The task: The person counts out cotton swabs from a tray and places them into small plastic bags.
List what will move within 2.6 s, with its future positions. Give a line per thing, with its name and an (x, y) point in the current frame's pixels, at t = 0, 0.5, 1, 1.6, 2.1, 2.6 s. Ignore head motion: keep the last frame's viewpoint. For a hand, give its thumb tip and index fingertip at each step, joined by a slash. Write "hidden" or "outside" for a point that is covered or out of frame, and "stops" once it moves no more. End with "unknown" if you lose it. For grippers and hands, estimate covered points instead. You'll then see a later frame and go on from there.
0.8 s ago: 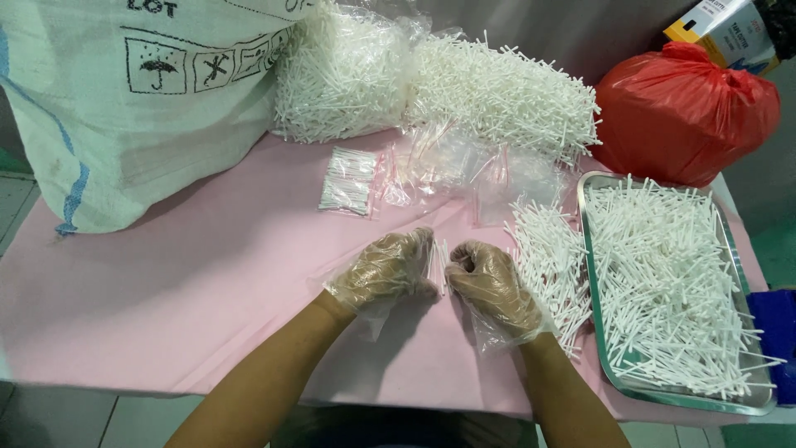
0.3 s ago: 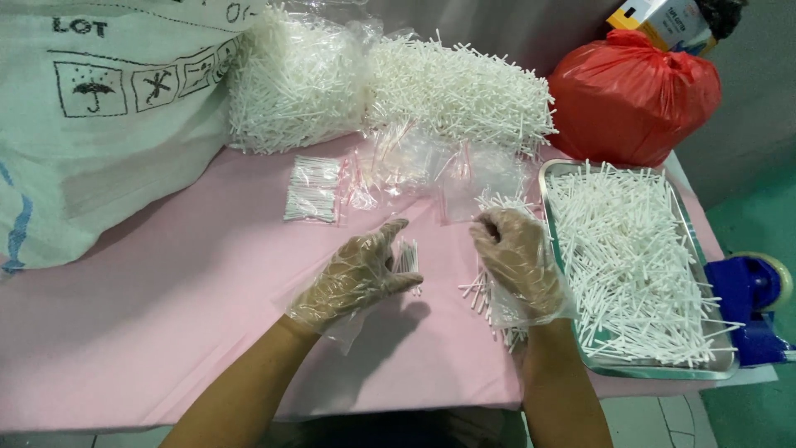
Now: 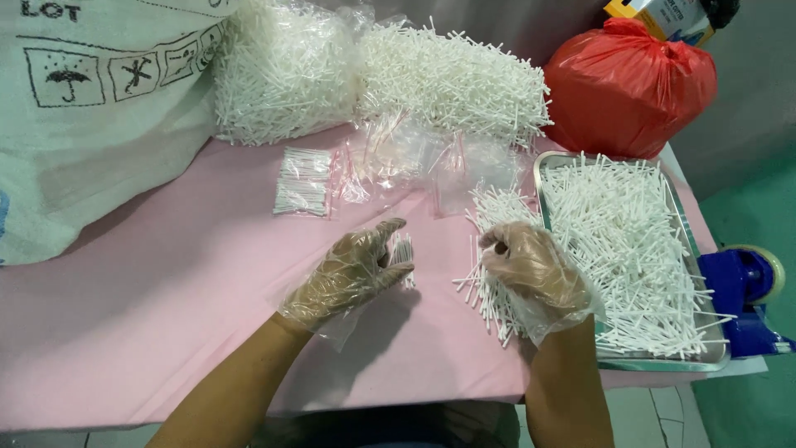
small bunch of white cotton swabs: hidden hidden (470, 275) (510, 231) (419, 225) (413, 234)
left hand: (408, 273)/(389, 223) (417, 277)/(413, 242) (424, 269)/(415, 231) (418, 261)/(422, 237) (409, 244)/(411, 247) (411, 249)/(417, 237)
right hand: (486, 253)/(479, 246) (477, 277)/(484, 281) (474, 276)/(476, 274) (502, 235)/(495, 231) (422, 239)/(415, 218) (412, 258)/(433, 206)

